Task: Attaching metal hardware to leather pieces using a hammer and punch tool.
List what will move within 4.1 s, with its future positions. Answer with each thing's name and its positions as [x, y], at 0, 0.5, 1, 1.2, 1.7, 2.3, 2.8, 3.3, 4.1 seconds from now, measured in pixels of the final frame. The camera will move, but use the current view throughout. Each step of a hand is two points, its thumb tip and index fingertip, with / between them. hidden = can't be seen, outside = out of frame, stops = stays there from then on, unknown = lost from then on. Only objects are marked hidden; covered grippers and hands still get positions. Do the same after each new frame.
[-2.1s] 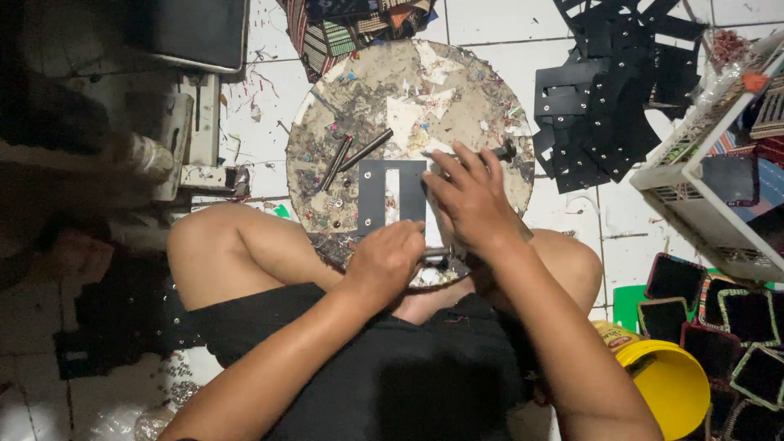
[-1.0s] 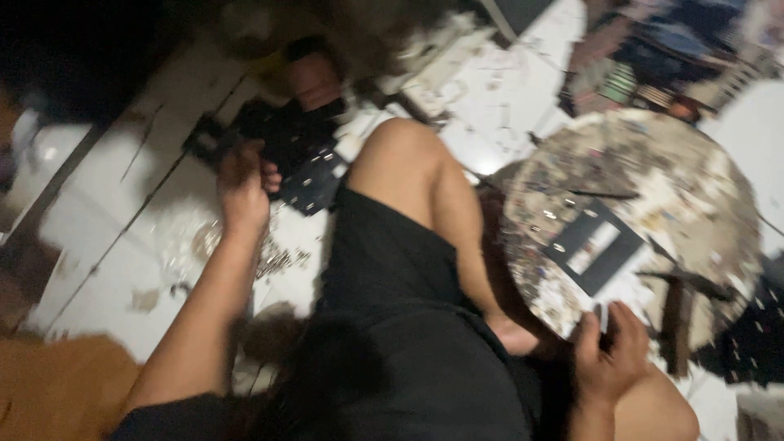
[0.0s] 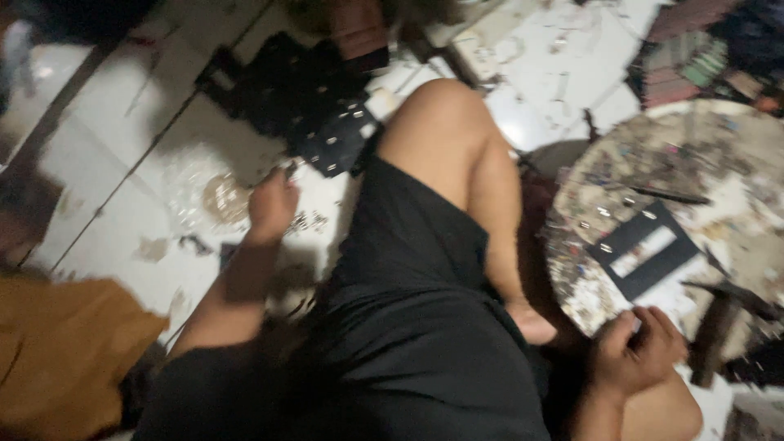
wooden-handled hammer: [719, 321] [714, 320] [742, 304] stops
thick steel setting punch: [289, 172] [272, 159] [503, 211] [572, 271] [606, 266] [624, 271] [625, 272] [640, 263] [670, 278]
small silver snap fastener: hidden hidden hidden hidden [638, 311] [648, 287] [652, 287] [651, 289] [653, 295]
left hand: [290, 187]/[284, 185] [299, 170]/[288, 174] [530, 247]/[519, 235] [588, 307]/[571, 287] [621, 299]/[607, 285] [625, 289]/[624, 279] [616, 289]/[619, 280] [635, 281]/[633, 279] [663, 290]/[680, 279]
right hand: [634, 315]/[641, 309] [696, 344]/[729, 349] [665, 324]/[680, 329] [600, 331]/[630, 315] [636, 313]/[649, 310] [647, 293]/[652, 291] [645, 290]/[654, 291] [638, 290]/[656, 289] [635, 295]/[661, 293]

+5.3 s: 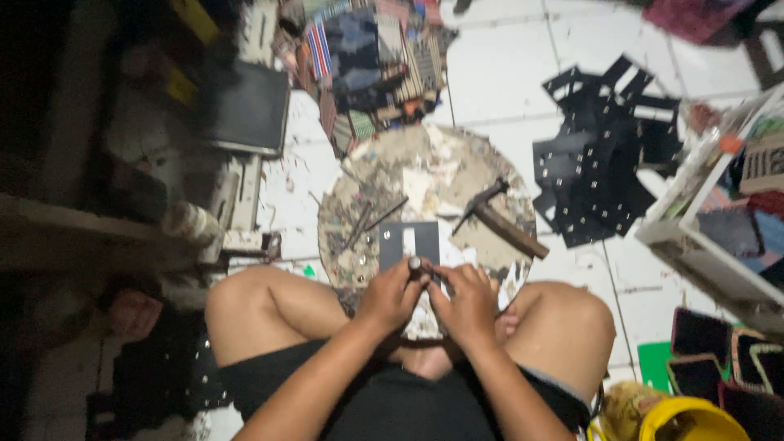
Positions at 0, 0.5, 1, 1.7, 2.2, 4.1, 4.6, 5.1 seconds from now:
right hand: [432, 285]/[436, 272] [430, 287]/[433, 272] [433, 283]/[433, 269] [490, 243]/[515, 221] [489, 241]/[513, 220] stops

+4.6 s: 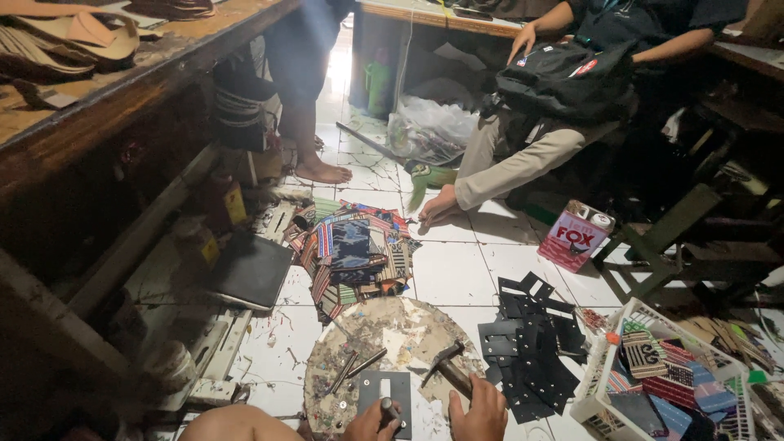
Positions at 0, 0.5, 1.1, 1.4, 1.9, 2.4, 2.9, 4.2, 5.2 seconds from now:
right hand: [453, 393]/[471, 374] [453, 393]/[470, 375] [454, 394]/[471, 376] [455, 394]/[472, 375] [459, 394]/[471, 377] [462, 394]/[471, 378] [444, 412]/[447, 400] [407, 429]/[409, 422] [411, 431]/[413, 422]

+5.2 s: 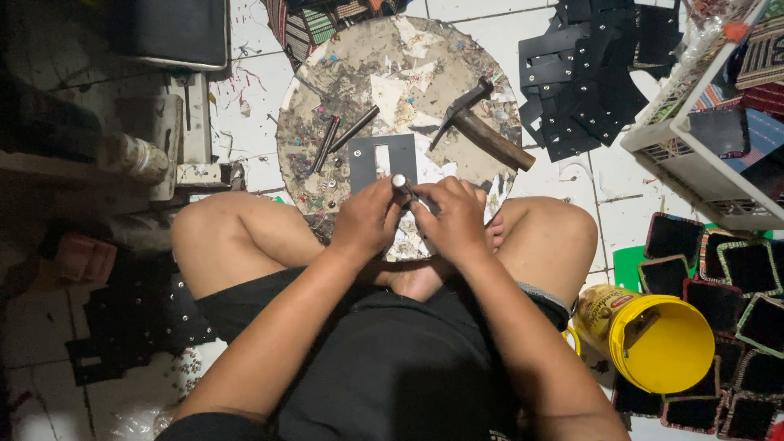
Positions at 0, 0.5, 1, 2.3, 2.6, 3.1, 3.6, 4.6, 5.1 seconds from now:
wooden-handled hammer: [479, 130] [475, 129] [461, 206] [451, 197] [469, 192] [486, 154] [479, 154] stops
thick steel setting punch: [403, 186] [409, 192] [413, 186] [410, 188] [415, 184] [402, 184] [359, 165] [167, 277] [116, 417]
left hand: [401, 199]/[402, 187] [404, 199]/[406, 194] [402, 204]/[406, 191] [403, 202]/[407, 189] [400, 202]/[406, 189] [399, 203]/[402, 189] [375, 174]/[378, 174] [182, 283]/[197, 279] [134, 414]/[135, 410]
right hand: [416, 202]/[418, 192] [480, 146]/[501, 142] [452, 233]/[466, 238] [438, 230]/[467, 236] [445, 231]/[470, 242] [482, 174]/[506, 170] [404, 223]/[406, 207] [347, 208]/[343, 199] [415, 178]/[415, 174]

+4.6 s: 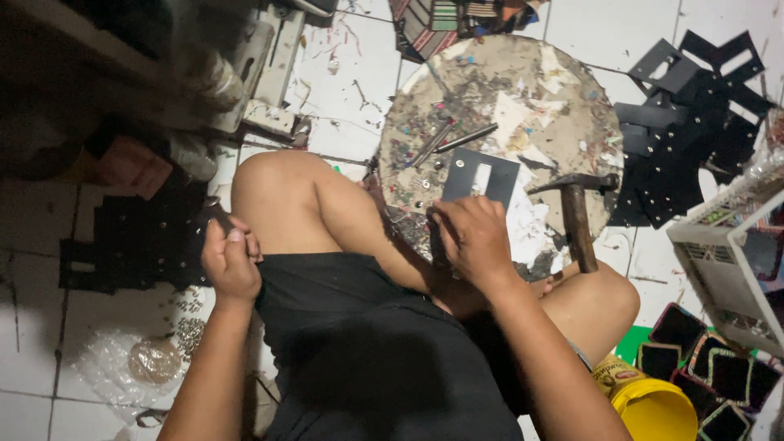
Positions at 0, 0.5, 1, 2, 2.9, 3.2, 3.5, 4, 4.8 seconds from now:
thick steel setting punch: [223, 219] [106, 338] [168, 317] [148, 316] [465, 222] [461, 202] [472, 187] [487, 185] [487, 184]
small silver snap fastener: hidden hidden hidden hidden hidden [541, 227] [538, 210] [507, 177] [504, 175]
left hand: [237, 230]/[250, 230] [125, 340]/[126, 336] [176, 322]/[176, 326] [174, 320]/[167, 325] [489, 250]/[473, 242] [478, 218]/[465, 215] [487, 206]/[475, 202] [490, 207]/[484, 184] [492, 206]/[483, 187]
right hand: [436, 216]/[437, 207] [507, 208]/[508, 204] [520, 224]/[524, 218] [499, 232]/[501, 228] [523, 254]/[524, 247] [544, 229]/[550, 218] [534, 216]/[544, 203] [510, 186]/[512, 181] [507, 182]/[508, 168]

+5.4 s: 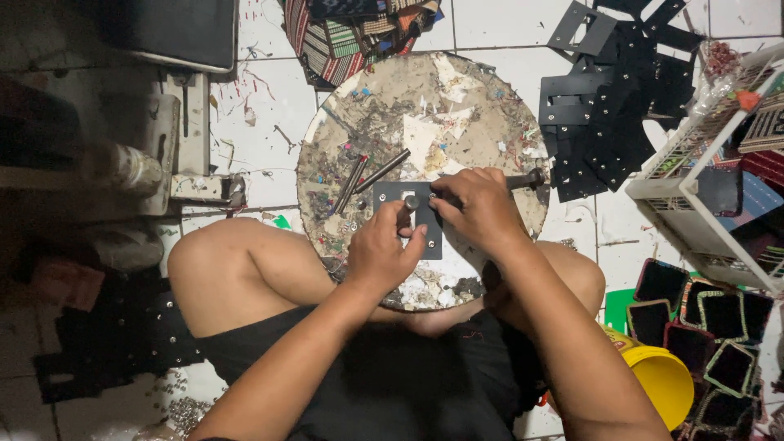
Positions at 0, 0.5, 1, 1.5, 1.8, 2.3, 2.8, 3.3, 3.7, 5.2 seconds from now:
wooden-handled hammer: [512, 187] [512, 187] [512, 187] [504, 212] [508, 212] [517, 214] [538, 229] stops
thick steel setting punch: [407, 209] [395, 205] [412, 200] [424, 188] [424, 188] [431, 192] [423, 182] [417, 179] [420, 181] [438, 196]
left hand: [423, 230]/[406, 220] [405, 218]/[403, 210] [423, 207]/[430, 190] [431, 199]/[433, 183] [432, 198]/[434, 183] [435, 200]/[440, 187] [428, 192]/[429, 181] [424, 191]/[425, 178] [427, 191]/[428, 178] [433, 203]/[433, 198]
right hand: [436, 202]/[435, 188] [438, 204]/[437, 189] [467, 209]/[469, 193] [503, 229]/[513, 210] [504, 228]/[514, 209] [504, 228]/[514, 209] [479, 226]/[486, 215] [438, 207]/[444, 198] [437, 205]/[445, 198] [458, 209]/[468, 193]

